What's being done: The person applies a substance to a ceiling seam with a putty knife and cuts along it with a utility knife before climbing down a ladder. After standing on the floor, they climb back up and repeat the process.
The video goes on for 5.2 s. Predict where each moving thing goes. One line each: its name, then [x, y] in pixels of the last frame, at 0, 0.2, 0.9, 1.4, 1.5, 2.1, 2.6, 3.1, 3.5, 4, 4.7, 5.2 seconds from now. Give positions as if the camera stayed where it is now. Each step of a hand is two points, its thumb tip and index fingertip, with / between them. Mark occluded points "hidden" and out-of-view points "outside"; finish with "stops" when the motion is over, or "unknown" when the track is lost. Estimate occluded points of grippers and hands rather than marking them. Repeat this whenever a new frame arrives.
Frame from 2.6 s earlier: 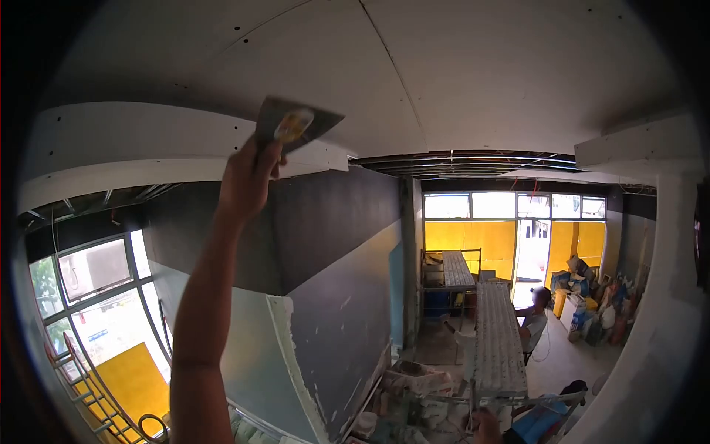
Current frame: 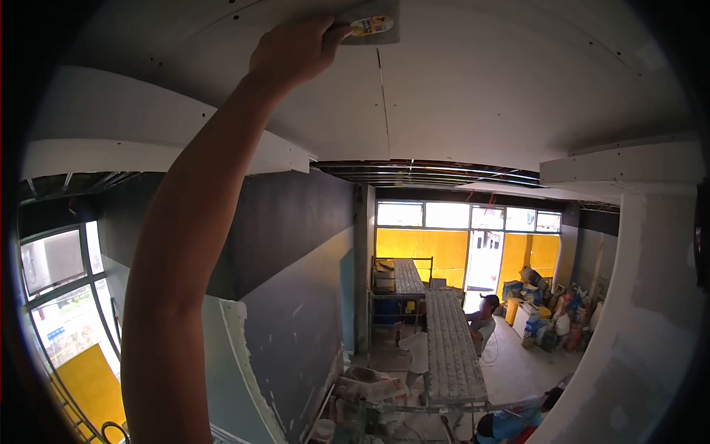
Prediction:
putty knife with black handle: [357, 28] [357, 28] [358, 30] [358, 29] [358, 29] [359, 29] [361, 31] [362, 35] [362, 34] [361, 46] [363, 41] [364, 37]
grey utility knife: hidden hidden hidden [492, 306] [490, 279] [481, 124] [448, 57] [426, 52] [422, 55] [413, 55] [411, 81] [417, 82]
right hand: outside/[453, 443] [456, 443]/[455, 440] [448, 442]/[449, 440] [490, 333]/[490, 327] [491, 310]/[490, 299] [472, 157]/[475, 147] [435, 71]/[451, 66] [415, 63]/[428, 59] [411, 70]/[427, 66] [399, 72]/[415, 66] [398, 95]/[412, 88] [404, 86]/[416, 85]

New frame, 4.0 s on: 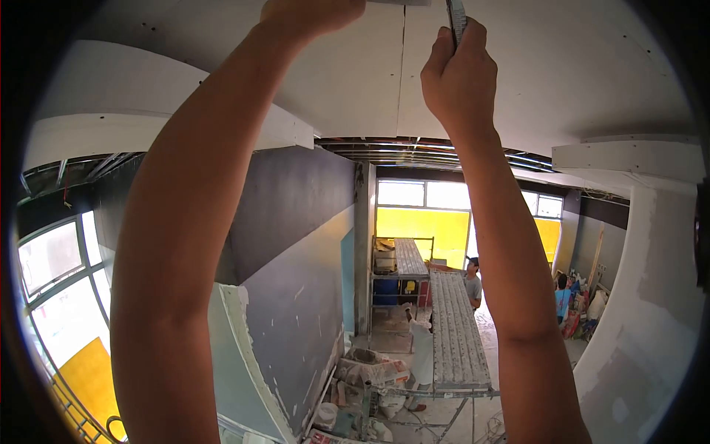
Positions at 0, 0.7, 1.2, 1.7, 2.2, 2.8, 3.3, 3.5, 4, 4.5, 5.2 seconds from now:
grey utility knife: [457, 17] [444, 47] [456, 48] [454, 10] [448, 18] [452, 11] [452, 14] [448, 22] [442, 39] [443, 50] [438, 50]
right hand: [441, 32]/[457, 29] [430, 62]/[444, 55] [442, 50]/[454, 50] [440, 12]/[449, 18] [437, 21]/[447, 23] [437, 13]/[444, 19] [434, 16]/[444, 23] [435, 25]/[445, 32] [431, 44]/[441, 48] [431, 56]/[441, 61] [428, 55]/[437, 61]

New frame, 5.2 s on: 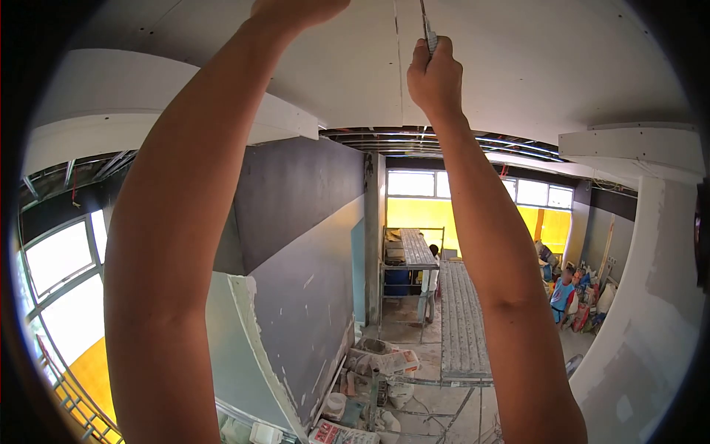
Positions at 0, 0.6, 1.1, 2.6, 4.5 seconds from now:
grey utility knife: [429, 37] [432, 28] outside outside hidden
right hand: [419, 42]/[429, 48] [425, 39]/[442, 48] outside/[450, 11] outside/[442, 1] outside

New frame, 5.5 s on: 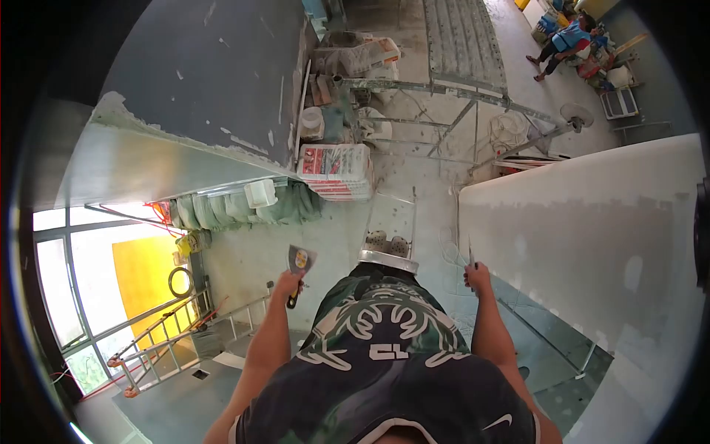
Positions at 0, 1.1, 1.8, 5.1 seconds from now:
grey utility knife: [472, 261] [463, 241] [457, 235] hidden
left hand: [304, 268]/[300, 274] [299, 240]/[297, 247] [307, 225]/[306, 233] unknown
right hand: [466, 264]/[467, 266] [455, 242]/[461, 243] [451, 238]/[453, 240] unknown

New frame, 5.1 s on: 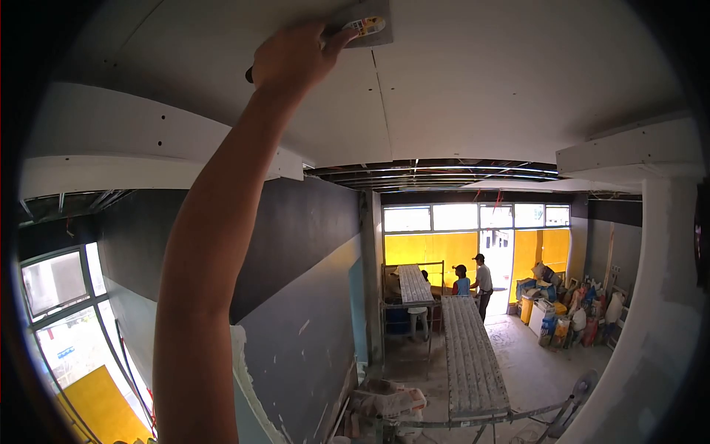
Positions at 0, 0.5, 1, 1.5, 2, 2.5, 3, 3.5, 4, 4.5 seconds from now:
putty knife with black handle: hidden hidden [351, 30] [349, 30] [350, 31] [355, 37] [355, 37] [356, 38] [252, 77] [252, 78]
grey utility knife: hidden hidden hidden [466, 141] [416, 63] [413, 56] [414, 54] [411, 52] [410, 59] [433, 162]

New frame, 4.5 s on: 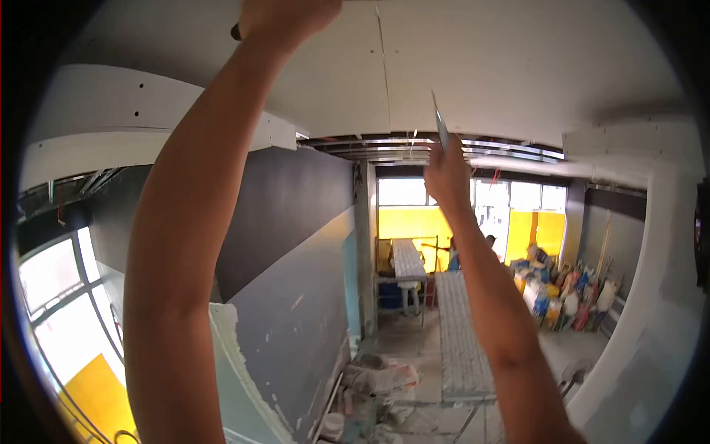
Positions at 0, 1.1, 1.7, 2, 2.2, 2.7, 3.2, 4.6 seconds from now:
putty knife with black handle: [236, 31] outside outside outside outside [234, 29] outside [311, 415]
grey utility knife: [443, 131] [428, 8] [424, 7] [424, 7] [425, 8] [436, 100] [434, 8] outside
left hand: outside outside outside outside outside outside outside [310, 422]/[304, 425]
right hand: [432, 137]/[442, 141] [414, 16]/[428, 28] [409, 16]/[423, 27] [408, 15]/[421, 27] [408, 14]/[421, 23] [429, 105]/[438, 111] [420, 19]/[434, 32] outside

